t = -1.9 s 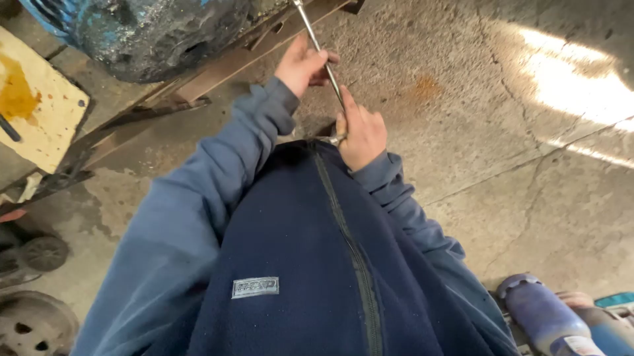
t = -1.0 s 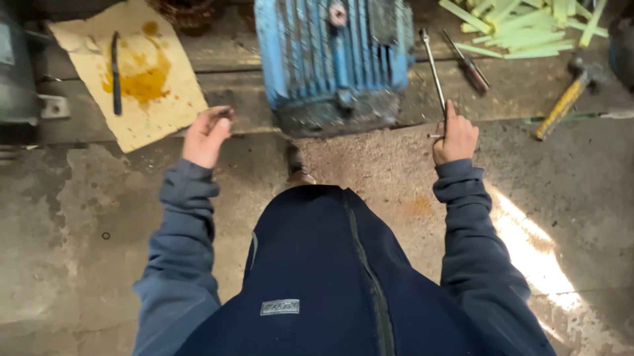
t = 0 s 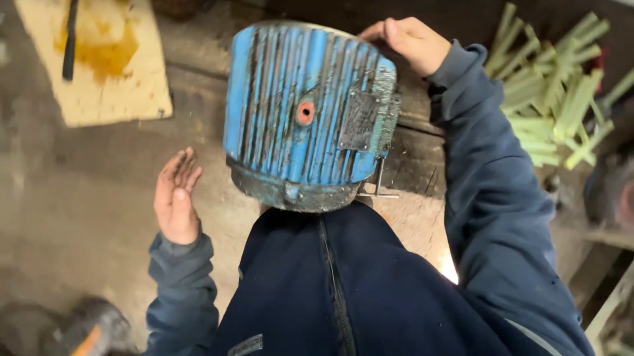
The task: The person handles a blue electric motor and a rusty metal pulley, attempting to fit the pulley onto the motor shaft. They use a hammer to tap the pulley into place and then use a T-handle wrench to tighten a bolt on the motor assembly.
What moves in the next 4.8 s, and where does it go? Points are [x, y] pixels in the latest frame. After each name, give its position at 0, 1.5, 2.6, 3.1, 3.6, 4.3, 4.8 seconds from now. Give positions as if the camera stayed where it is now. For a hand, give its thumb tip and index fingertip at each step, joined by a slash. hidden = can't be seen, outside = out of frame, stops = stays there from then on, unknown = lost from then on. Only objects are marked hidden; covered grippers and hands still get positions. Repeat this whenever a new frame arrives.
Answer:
blue finned electric motor housing: [309, 117] [314, 102] [272, 35] [216, 19] [215, 32] [220, 82] [165, 80]
left hand: [182, 186]/[177, 153] [272, 212]/[291, 182] unknown
right hand: [385, 26]/[358, 44] [379, 20]/[355, 49] [287, 143]/[283, 122] [310, 15]/outside [293, 11]/outside [295, 84]/[286, 74] [249, 139]/[247, 121]

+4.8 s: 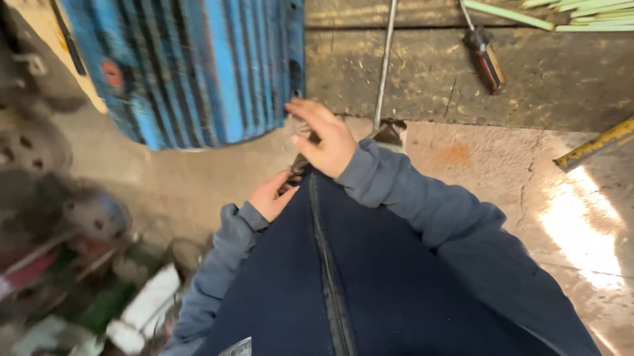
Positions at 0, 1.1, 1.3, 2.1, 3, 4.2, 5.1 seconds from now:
blue finned electric motor housing: [188, 67] [182, 64] hidden hidden [165, 59] stops
left hand: [295, 189]/[296, 171] [292, 205]/[289, 190] [291, 208]/[285, 192] [290, 216]/[286, 215] [285, 167]/[317, 149] [292, 125]/[313, 98] [373, 163]/[377, 147]
right hand: [299, 130]/[294, 104] [296, 50]/[280, 33] unknown

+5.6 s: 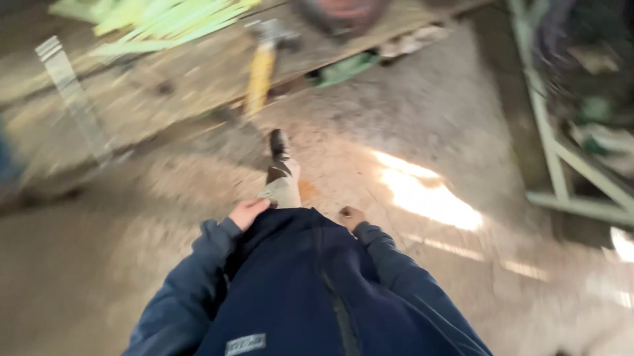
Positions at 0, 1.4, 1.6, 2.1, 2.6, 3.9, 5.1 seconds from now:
rusty red round motor end cover: [337, 12] [337, 12] outside outside outside [256, 64] [183, 183]
left hand: [269, 207]/[275, 207] [395, 68]/[388, 66] [384, 67]/[378, 65] [378, 67]/[373, 65] [361, 61]/[356, 57] [280, 190]/[276, 185] [104, 220]/[140, 197]
right hand: [339, 214]/[342, 212] [393, 2]/outside outside outside outside [247, 36]/[254, 58] [154, 202]/[144, 192]

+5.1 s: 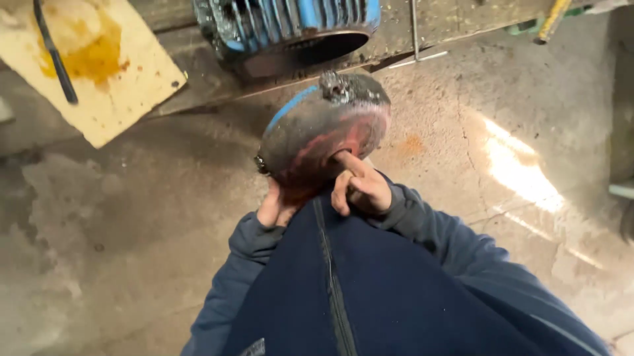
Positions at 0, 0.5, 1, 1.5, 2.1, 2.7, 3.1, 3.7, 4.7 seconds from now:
rusty red round motor end cover: [322, 133] [306, 124] [318, 126] [316, 128] [318, 129] [310, 128] [308, 135] [319, 156] [333, 126]
left hand: [271, 172]/[310, 150] [247, 154]/[271, 146] [250, 145]/[281, 128] [248, 145]/[281, 130] [253, 145]/[282, 131] [251, 142]/[277, 129] [248, 143]/[275, 134] [249, 153]/[268, 142] [284, 164]/[292, 152]
right hand: [357, 175]/[329, 150] [325, 166]/[303, 137] [334, 168]/[316, 152] [328, 168]/[302, 138] [342, 150]/[310, 143] [332, 150]/[301, 147] [333, 150]/[300, 155] [355, 157]/[356, 137] [351, 129]/[362, 115]

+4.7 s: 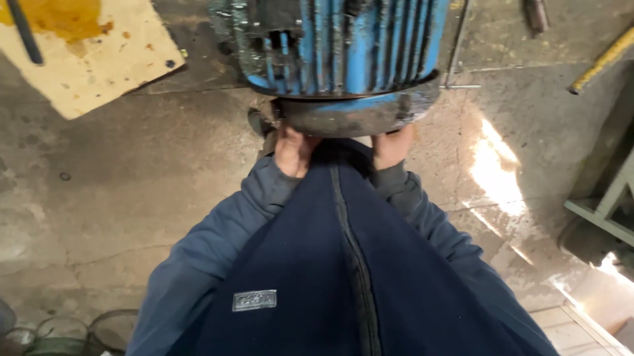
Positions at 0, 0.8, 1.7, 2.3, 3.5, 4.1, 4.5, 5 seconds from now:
blue finned electric motor housing: [332, 44] [332, 44] [332, 44] [332, 44] [291, 8] outside outside outside
rusty red round motor end cover: [355, 111] [372, 124] [349, 139] [126, 123] [45, 25] outside stops
left hand: [291, 140]/[302, 125] [302, 145]/[285, 110] [263, 146]/[270, 114] [62, 182]/[97, 133] [11, 104]/outside unknown
right hand: [373, 118]/[387, 105] [420, 111]/[399, 96] [419, 147]/[408, 112] [258, 138]/[259, 84] outside unknown

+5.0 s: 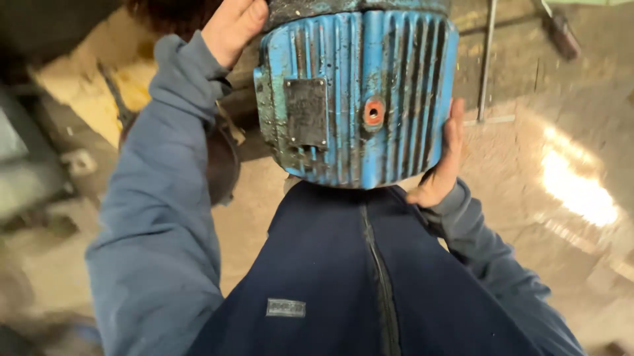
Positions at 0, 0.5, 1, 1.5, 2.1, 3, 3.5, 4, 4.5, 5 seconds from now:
blue finned electric motor housing: [357, 91] [342, 106] [340, 115] [360, 121] [396, 117] [396, 107] [397, 102] [328, 156] stops
rusty red round motor end cover: [218, 163] [218, 163] [218, 163] [218, 163] [218, 163] [218, 163] [218, 163] [218, 163] [119, 215] [125, 255]
left hand: [264, 12]/outside [259, 45]/[275, 12] [256, 144]/[215, 106] [324, 180]/[278, 134] [318, 177]/[301, 144] [330, 183]/[305, 144] [334, 170]/[302, 130] [222, 193]/[204, 172] [191, 184]/[181, 182] [80, 180]/[103, 174]
right hand: [415, 165]/[458, 101] [406, 185]/[453, 107] [468, 88]/[441, 46] [474, 110]/[446, 84] [517, 127]/[491, 103] [495, 123]/[472, 97] [506, 99]/[476, 76] [410, 173]/[405, 162] [296, 205]/[300, 194] [229, 182]/[233, 148]

